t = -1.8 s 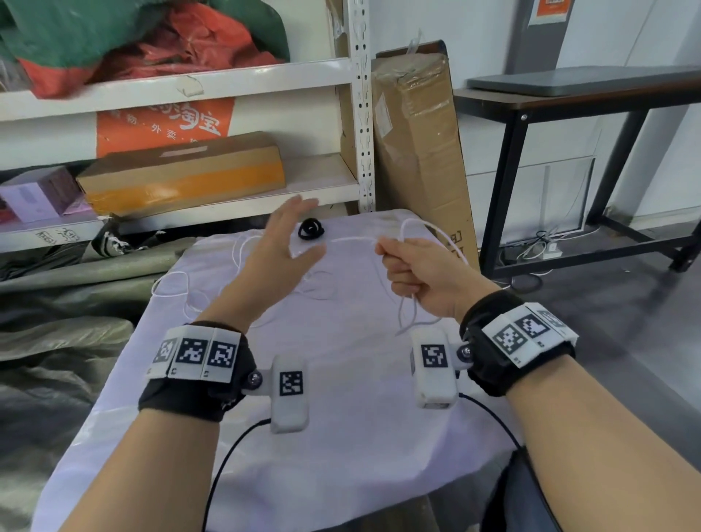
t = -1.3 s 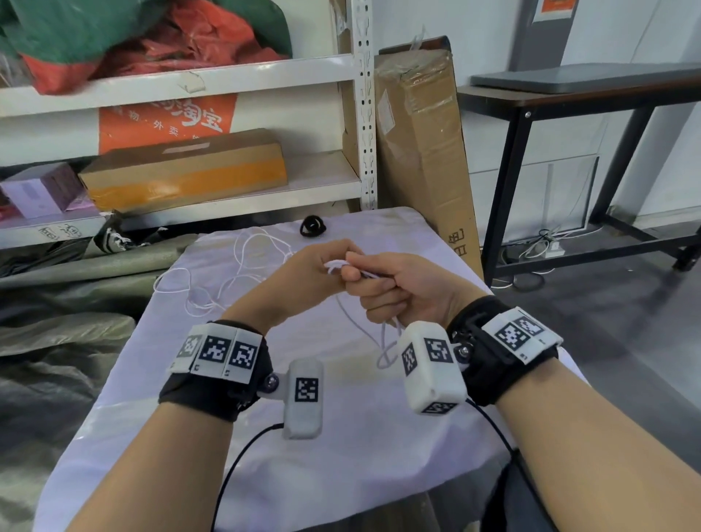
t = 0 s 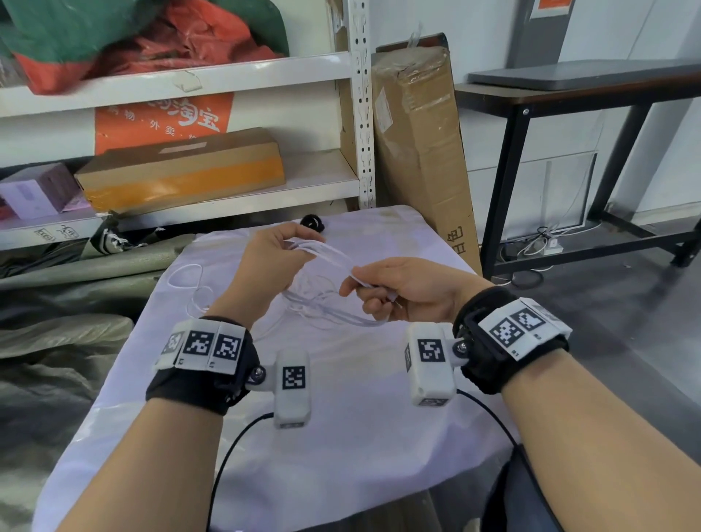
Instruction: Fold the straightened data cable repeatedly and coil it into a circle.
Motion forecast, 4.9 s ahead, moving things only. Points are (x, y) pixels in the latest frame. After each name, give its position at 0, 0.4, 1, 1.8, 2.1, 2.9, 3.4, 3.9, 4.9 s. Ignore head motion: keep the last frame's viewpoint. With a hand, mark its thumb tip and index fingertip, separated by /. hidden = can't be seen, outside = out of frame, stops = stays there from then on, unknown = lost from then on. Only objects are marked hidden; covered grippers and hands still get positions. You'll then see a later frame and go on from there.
white data cable: (323, 280) (330, 293) (328, 285) (335, 281) (335, 279) (329, 291) (339, 264) (344, 279) (340, 302)
left hand: (305, 250)/(322, 242) (315, 266)/(332, 253) (314, 273)/(312, 275) (315, 279)/(325, 277) (314, 270)/(322, 270) (335, 268)/(334, 240) (310, 265)/(320, 253) (290, 285)/(304, 276) (320, 246)/(337, 257)
right hand: (353, 269)/(344, 292) (347, 319)/(336, 336) (355, 300)/(346, 318) (360, 296)/(349, 310) (360, 298)/(350, 314) (349, 299)/(340, 317) (391, 225)/(399, 236) (478, 227)/(478, 225) (367, 267)/(364, 273)

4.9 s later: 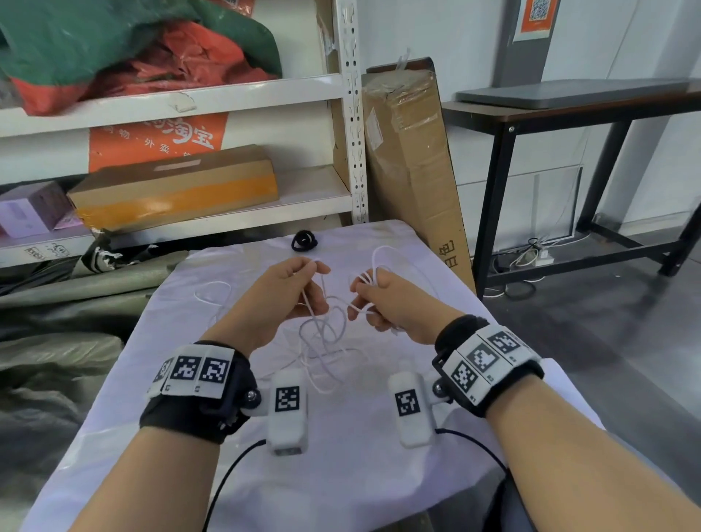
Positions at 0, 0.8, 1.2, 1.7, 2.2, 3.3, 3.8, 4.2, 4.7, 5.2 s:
white data cable: (332, 318) (337, 312) (344, 334) (343, 335) (330, 300) (328, 323) (331, 321) (324, 318) (319, 294) (327, 297)
left hand: (311, 263)/(329, 273) (332, 285)/(341, 267) (356, 315)/(379, 269) (355, 305)/(356, 313) (296, 249)/(309, 259) (339, 268)/(339, 281) (340, 277)/(332, 266) (318, 279)/(322, 269) (298, 252)/(314, 245) (301, 266)/(318, 262)
right hand: (358, 283)/(356, 289) (369, 257)/(361, 283) (342, 299)/(345, 329) (336, 278)/(349, 310) (387, 262)/(372, 275) (335, 268)/(334, 286) (340, 289)/(326, 304) (328, 278)/(342, 313) (337, 260)/(353, 293) (361, 246)/(366, 267)

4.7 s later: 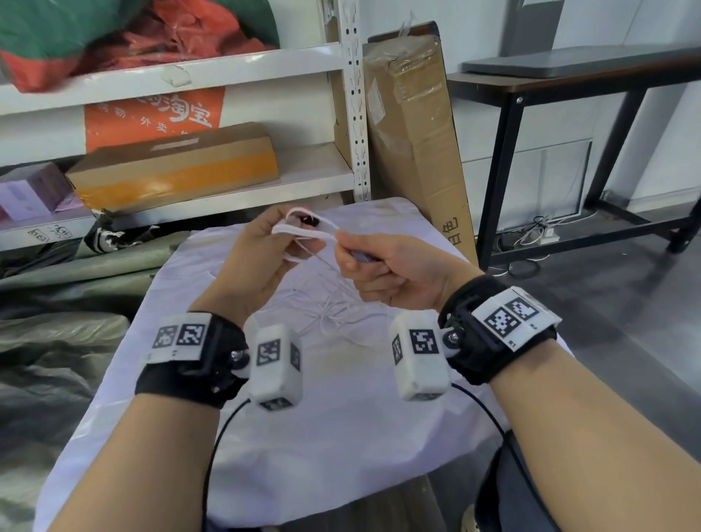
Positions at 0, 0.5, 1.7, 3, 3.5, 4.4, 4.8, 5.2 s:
white data cable: (321, 269) (329, 272) (357, 263) (337, 266) (366, 277) (351, 275) (354, 282) (374, 264)
left hand: (299, 228)/(315, 220) (302, 240)/(319, 236) (331, 235)/(355, 262) (277, 242)/(280, 252) (345, 309)/(361, 306) (332, 293)/(334, 271) (342, 267)/(343, 284) (201, 266)/(212, 257)
right hand: (339, 233)/(355, 266) (363, 220)/(367, 241) (409, 192)/(413, 199) (490, 226)/(493, 214) (406, 213)/(396, 211) (393, 202)/(394, 218) (400, 196)/(399, 212) (495, 205)/(496, 211)

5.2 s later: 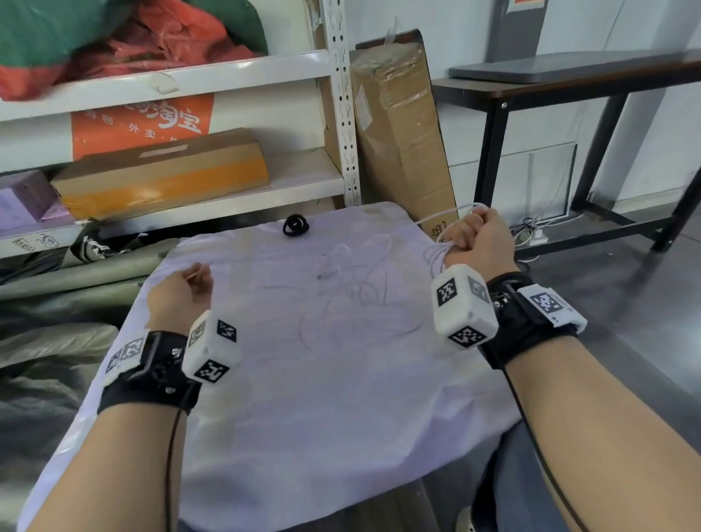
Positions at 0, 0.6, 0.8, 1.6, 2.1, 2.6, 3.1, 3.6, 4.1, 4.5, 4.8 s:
white data cable: (361, 269) (346, 267) (346, 274) (321, 244) (337, 276) (364, 265) (369, 262) (338, 268) (334, 283) (324, 277) (320, 272)
left hand: (188, 273)/(199, 265) (277, 244)/(294, 220) (317, 270)/(344, 250) (218, 249)/(228, 242) (230, 262)/(215, 250) (348, 295)/(354, 279) (368, 302)/(351, 290) (268, 224)/(263, 243) (289, 276)/(282, 285) (276, 285)/(270, 285) (294, 273)/(298, 278)
right hand: (479, 209)/(479, 215) (393, 195)/(391, 212) (381, 197)/(382, 215) (452, 202)/(456, 210) (445, 200)/(442, 208) (409, 197)/(411, 206) (404, 201)/(405, 210) (377, 207)/(380, 218) (453, 228)/(467, 229) (472, 220)/(475, 220) (452, 210)/(454, 212)

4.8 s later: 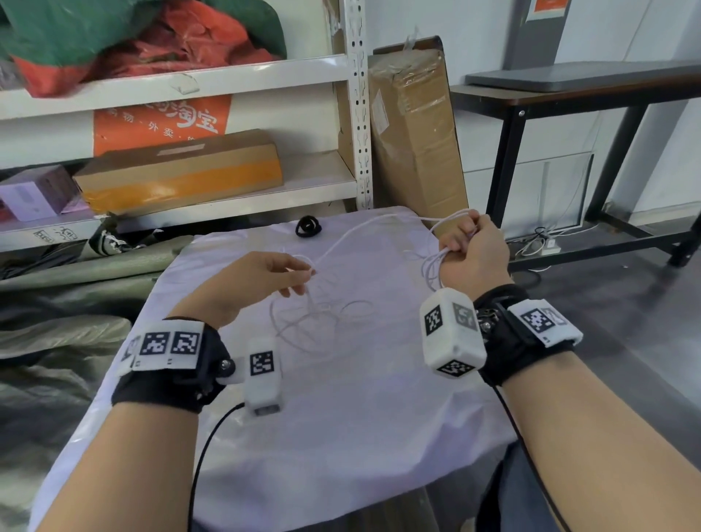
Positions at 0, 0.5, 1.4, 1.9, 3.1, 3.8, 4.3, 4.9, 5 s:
white data cable: (334, 274) (345, 252) (328, 238) (344, 269) (351, 283) (343, 294) (349, 308) (350, 316) (354, 316)
left hand: (309, 274)/(312, 280) (287, 236)/(282, 228) (220, 243)/(227, 236) (291, 241)/(301, 233) (307, 261)/(315, 269) (331, 256)/(348, 245) (362, 281)/(381, 226) (360, 276)/(380, 250) (356, 282)/(386, 256)
right hand: (469, 217)/(472, 219) (465, 213)/(468, 213) (485, 223)/(488, 225) (420, 213)/(418, 220) (404, 227)/(401, 232) (359, 262)/(357, 283) (350, 290)/(357, 312) (353, 285)/(350, 308) (360, 290)/(356, 308)

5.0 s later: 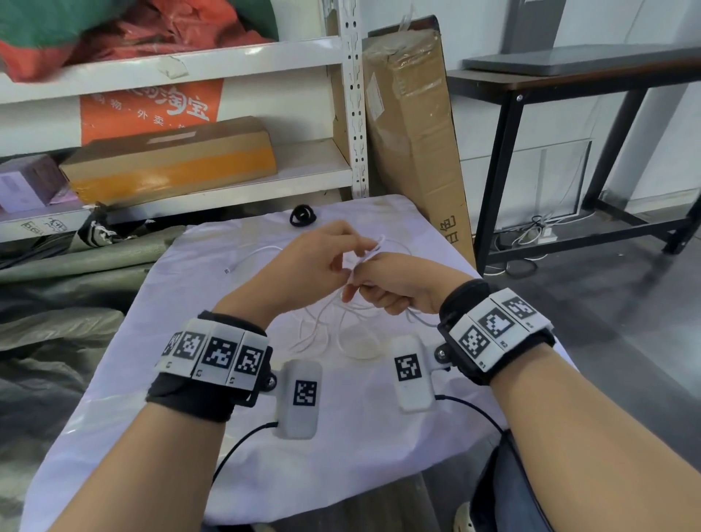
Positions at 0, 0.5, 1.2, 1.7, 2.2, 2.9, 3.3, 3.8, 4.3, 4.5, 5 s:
white data cable: (348, 305) (342, 302) (312, 254) (327, 286) (334, 299) (329, 296) (343, 274) (343, 263) (338, 267) (343, 268) (375, 268)
left hand: (350, 270)/(381, 244) (350, 276)/(359, 269) (203, 207)/(217, 210) (308, 243)/(300, 260) (321, 258)/(330, 262) (320, 245)/(330, 247) (315, 257)/(324, 257) (327, 257)/(329, 268) (291, 269)/(281, 281) (262, 272)/(260, 278) (301, 278)/(315, 286)
right hand: (354, 279)/(350, 297) (344, 260)/(348, 284) (425, 231)/(400, 229) (363, 206)/(365, 190) (336, 259)/(325, 290) (320, 248)/(332, 278) (368, 194)/(375, 219) (402, 186)/(402, 202) (474, 217)/(486, 223) (484, 219)/(491, 225) (466, 182)/(442, 198)

